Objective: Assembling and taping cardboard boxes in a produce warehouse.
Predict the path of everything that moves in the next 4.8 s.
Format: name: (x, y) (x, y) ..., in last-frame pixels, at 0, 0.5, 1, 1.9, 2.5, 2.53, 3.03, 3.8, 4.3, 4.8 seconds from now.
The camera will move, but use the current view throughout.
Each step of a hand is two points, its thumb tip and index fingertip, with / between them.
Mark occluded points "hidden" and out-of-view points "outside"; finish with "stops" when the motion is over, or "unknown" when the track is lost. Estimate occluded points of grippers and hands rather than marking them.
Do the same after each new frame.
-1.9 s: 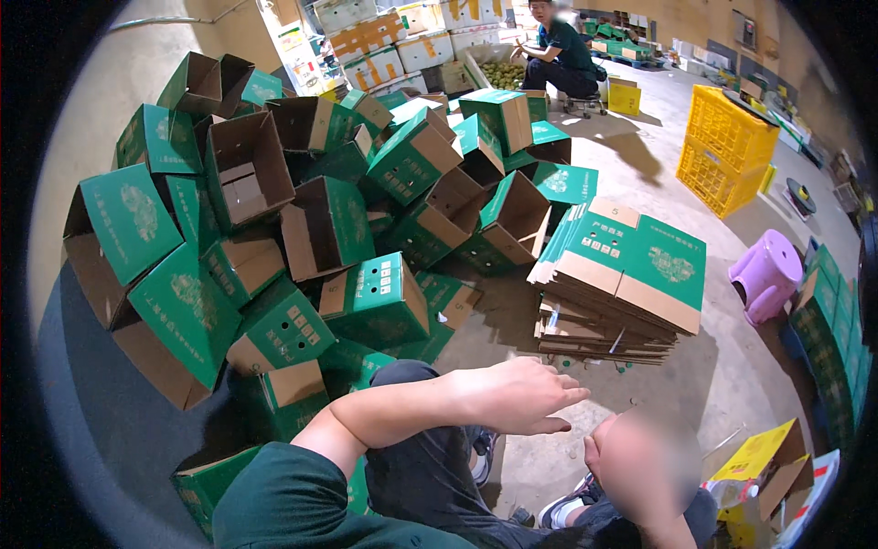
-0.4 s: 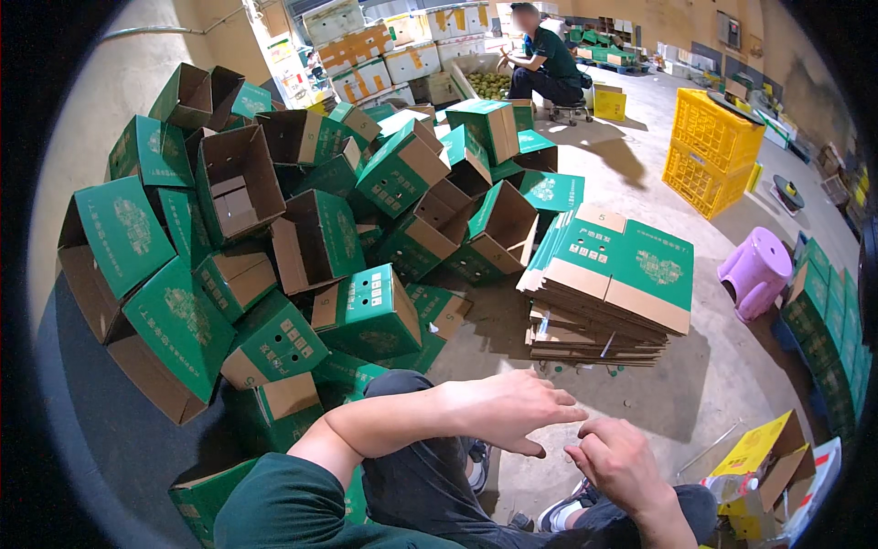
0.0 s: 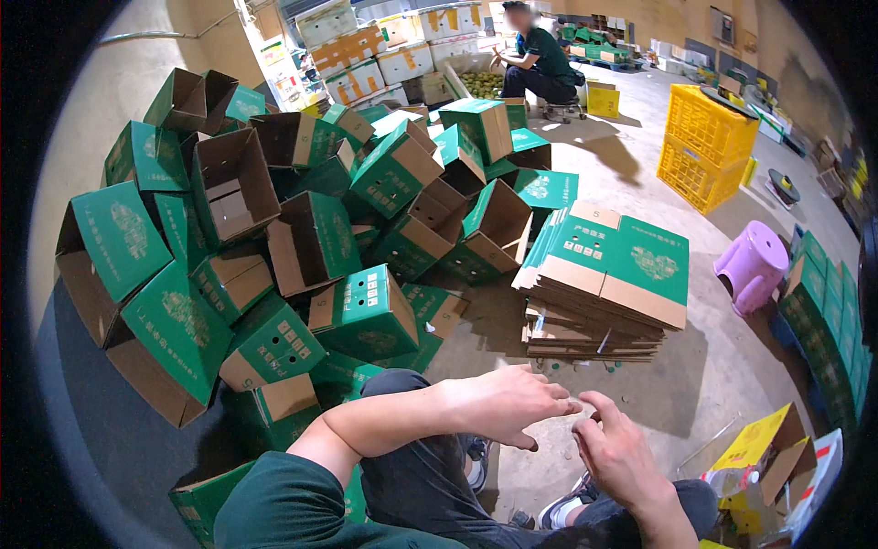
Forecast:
left hand: (526, 445)/(580, 404) (533, 438)/(578, 402) (541, 441)/(580, 409) (546, 449)/(591, 413) (557, 469)/(568, 437) (558, 469)/(567, 437) (551, 455)/(590, 427) (546, 450)/(548, 431) (552, 408)/(556, 397) (510, 430)/(527, 418)
right hand: (575, 439)/(586, 435) (567, 458)/(588, 452) (566, 456)/(589, 451) (588, 433)/(600, 428) (585, 443)/(597, 441) (587, 442)/(598, 440) (591, 446)/(608, 440) (577, 451)/(601, 449) (565, 458)/(571, 453) (526, 488)/(530, 481)

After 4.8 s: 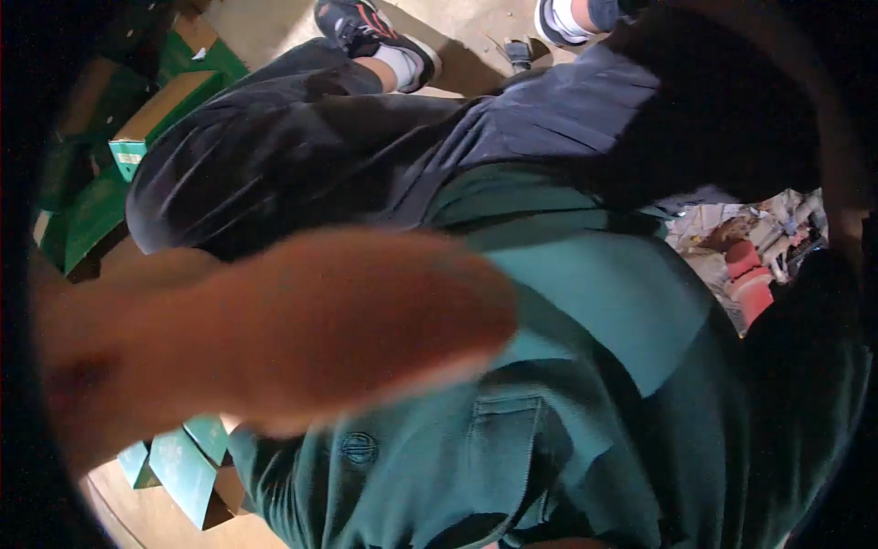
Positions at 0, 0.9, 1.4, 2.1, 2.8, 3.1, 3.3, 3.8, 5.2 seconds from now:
left hand: (180, 95)/(159, 49) (181, 129)/(159, 28) (180, 146)/(152, 19) (181, 163)/outside (190, 161)/(218, 7) unknown
right hand: (422, 55)/(422, 31) (434, 54)/(419, 22) (434, 64)/(414, 27) (444, 51)/(414, 9) (444, 39)/outside outside outside outside unknown

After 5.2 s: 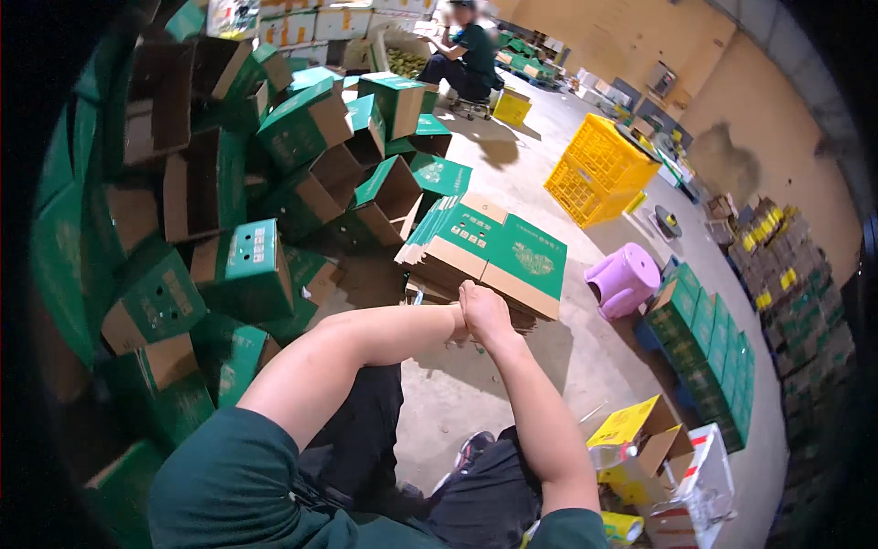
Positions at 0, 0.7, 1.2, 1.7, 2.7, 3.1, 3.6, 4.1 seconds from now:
left hand: (469, 363)/(473, 353) (444, 362)/(458, 355) stops
right hand: (461, 290)/(468, 296) (449, 309)/(448, 309) stops

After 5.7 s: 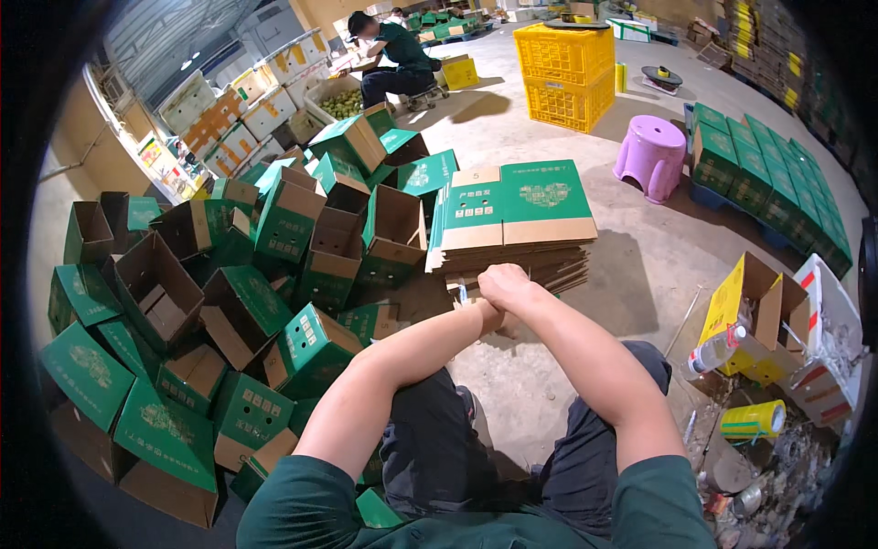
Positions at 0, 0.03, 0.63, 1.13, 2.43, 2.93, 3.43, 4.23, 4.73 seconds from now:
right hand: (488, 288)/(490, 288) (488, 288)/(491, 288) (489, 288)/(491, 289) (488, 288)/(491, 289) (490, 289)/(493, 290) (488, 287)/(491, 288) (488, 290)/(491, 292) (583, 212)/(583, 120) (801, 334)/(829, 267)

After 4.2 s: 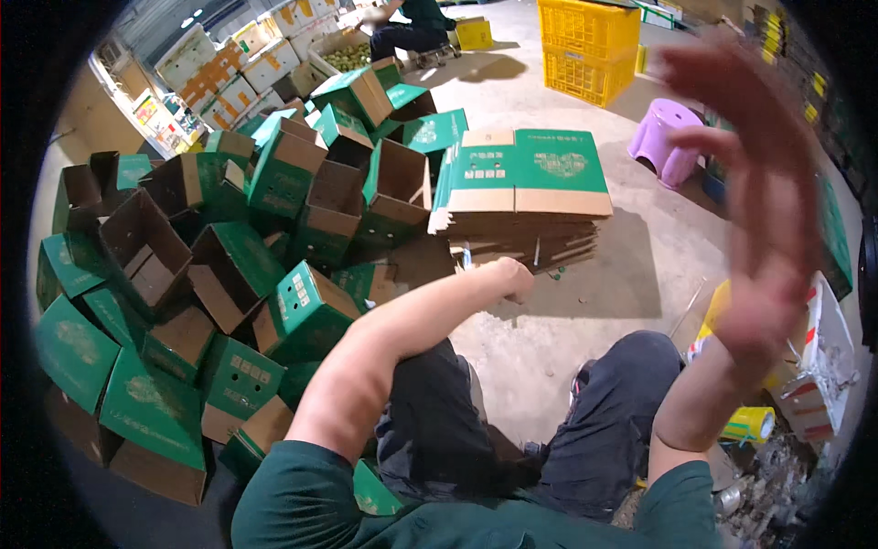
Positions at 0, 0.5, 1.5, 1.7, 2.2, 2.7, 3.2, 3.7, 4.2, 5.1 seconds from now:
green and brown cardboard box: (523, 172) (523, 172) (523, 172) (523, 172) (523, 172) (534, 174) (543, 195) (569, 261) (514, 356) (573, 376)
left hand: (508, 301)/(507, 296) (509, 305)/(504, 296) (503, 297)/(501, 287) (506, 294)/(503, 282) (509, 298)/(505, 287) (482, 325)/(474, 312) (465, 336)/(469, 319) (532, 237)/(540, 239) (518, 334)/(516, 331) (565, 401)/(542, 392)
right hand: (684, 199)/(689, 93) (834, 365)/(865, 306) unknown

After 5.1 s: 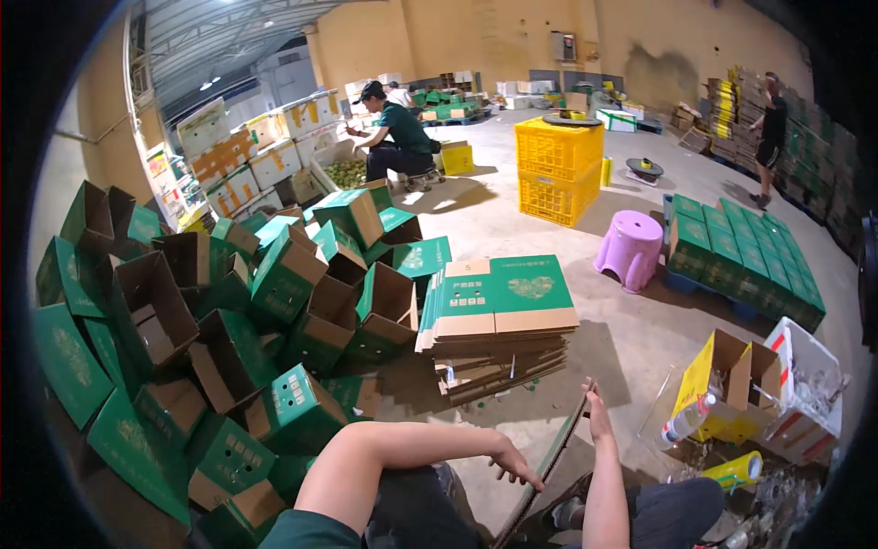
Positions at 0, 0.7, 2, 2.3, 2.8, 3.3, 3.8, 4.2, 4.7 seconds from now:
green and brown cardboard box: (547, 467) (548, 470) (552, 428) (547, 424) (534, 434) (538, 435) stops
left hand: (542, 485)/(520, 484) (523, 499)/(500, 499) (560, 453)/(539, 407) (562, 458)/(537, 406) (536, 455)/(531, 410) (523, 437)/(525, 427) (558, 417)/(559, 388) (556, 424)/(569, 400) (553, 422)/(562, 405)
right hand: (590, 391)/(587, 378) (598, 414)/(600, 427) (590, 424)/(581, 445) (591, 399)/(582, 418) (563, 387)/(569, 393) (556, 395)/(562, 386) (604, 397)/(598, 395) (585, 401)/(585, 419) (570, 408)/(578, 424)

